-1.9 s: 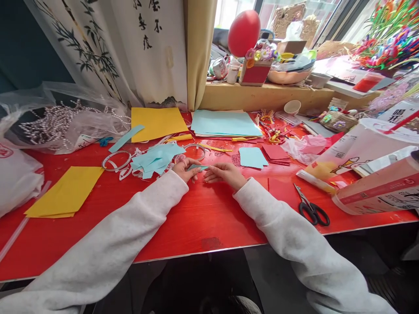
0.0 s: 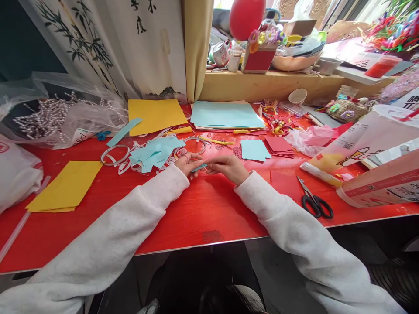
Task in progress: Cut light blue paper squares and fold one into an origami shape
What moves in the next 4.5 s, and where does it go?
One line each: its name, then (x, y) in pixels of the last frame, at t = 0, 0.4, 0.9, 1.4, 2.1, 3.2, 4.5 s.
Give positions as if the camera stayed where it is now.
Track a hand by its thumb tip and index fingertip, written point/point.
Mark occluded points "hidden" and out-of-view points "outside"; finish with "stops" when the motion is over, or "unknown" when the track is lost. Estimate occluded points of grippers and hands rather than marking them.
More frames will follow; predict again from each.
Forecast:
left hand: (207, 161)/(202, 160) (207, 168)/(204, 163) (209, 162)/(204, 164) (208, 166)/(210, 161) (208, 166)/(210, 162) (206, 162)/(204, 166) (203, 163)/(205, 163)
right hand: (208, 166)/(204, 164) (203, 169)/(205, 175) (208, 166)/(203, 173) (209, 167)/(204, 174) (208, 168)/(205, 173) (205, 172)/(203, 176) (205, 172)/(204, 178)

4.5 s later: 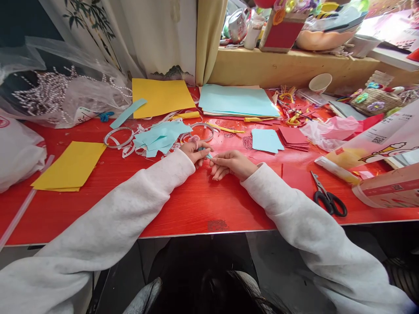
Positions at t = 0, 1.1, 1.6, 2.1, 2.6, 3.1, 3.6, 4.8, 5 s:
folded light blue origami paper: (208, 155) (209, 160) (217, 157) (217, 167) (220, 164) (218, 161) (214, 158) (211, 161) (213, 161)
left hand: (210, 151)/(212, 151) (218, 152)/(210, 155) (217, 160)/(214, 158) (216, 149)/(217, 148) (213, 142)/(211, 150) (215, 146)/(211, 147) (220, 154)/(212, 151) (215, 149)/(206, 156) (214, 144)/(209, 152)
right hand: (212, 160)/(211, 167) (207, 165)/(210, 170) (216, 146)/(220, 149) (212, 152)/(211, 164) (212, 154)/(211, 162) (215, 156)/(210, 164) (216, 160)/(208, 162) (210, 167)/(212, 174) (211, 166)/(210, 170)

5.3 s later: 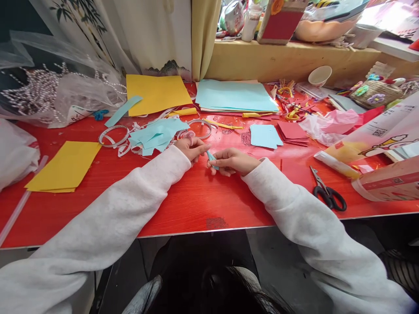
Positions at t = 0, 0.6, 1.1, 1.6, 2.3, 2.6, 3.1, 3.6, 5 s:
left hand: (214, 145)/(204, 152) (213, 149)/(203, 155) (214, 150)/(209, 149) (214, 155)/(203, 153) (212, 144)/(201, 151) (211, 141)/(204, 149) (213, 150)/(207, 151) (208, 149)/(205, 153) (209, 148)/(205, 150)

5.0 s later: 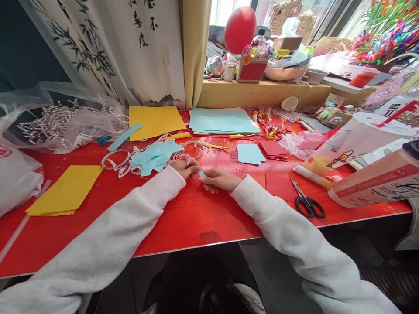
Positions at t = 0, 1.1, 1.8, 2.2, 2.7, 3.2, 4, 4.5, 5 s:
right hand: (196, 180)/(202, 185) (199, 179)/(199, 183) (200, 179)/(201, 186) (197, 178)/(204, 185) (200, 171)/(197, 182) (202, 170)/(197, 177) (203, 182)/(196, 179) (198, 181)/(197, 183) (198, 182)/(196, 183)

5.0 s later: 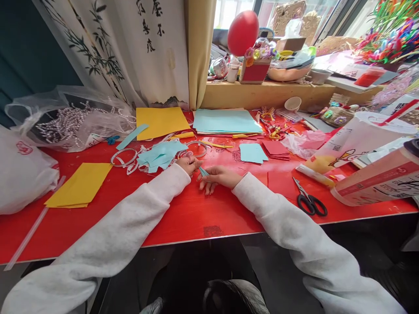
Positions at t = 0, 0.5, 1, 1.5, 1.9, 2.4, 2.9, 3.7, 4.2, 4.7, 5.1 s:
folded light blue origami paper: (204, 172) (204, 170) (209, 170) (203, 166) (203, 168) (205, 168) (203, 165) (204, 166) (204, 168) (204, 163) (206, 167)
right hand: (202, 179)/(200, 180) (205, 177)/(201, 178) (207, 167)/(204, 175) (204, 169)/(206, 175) (204, 170)/(205, 176) (204, 168)/(205, 174) (203, 168)/(205, 174) (202, 173)/(202, 176) (202, 172)/(203, 179) (207, 165)/(206, 165) (205, 168)/(209, 175)

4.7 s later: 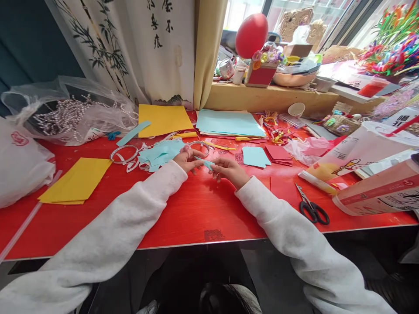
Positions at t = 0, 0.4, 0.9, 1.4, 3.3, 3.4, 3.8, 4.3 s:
folded light blue origami paper: (208, 164) (209, 168) (219, 179) (220, 180) (221, 181) (224, 182) (217, 179) (221, 181)
small light blue paper square: (254, 156) (254, 156) (254, 156) (254, 156) (254, 156) (253, 153) (251, 143) (256, 149)
left hand: (207, 162)/(204, 158) (206, 162)/(203, 164) (214, 192)/(218, 184) (216, 190)/(223, 178) (250, 159)/(249, 155) unknown
right hand: (210, 166)/(209, 166) (209, 169)/(212, 177) (285, 278)/(267, 262) (364, 260)/(342, 253) (221, 198)/(215, 180) stops

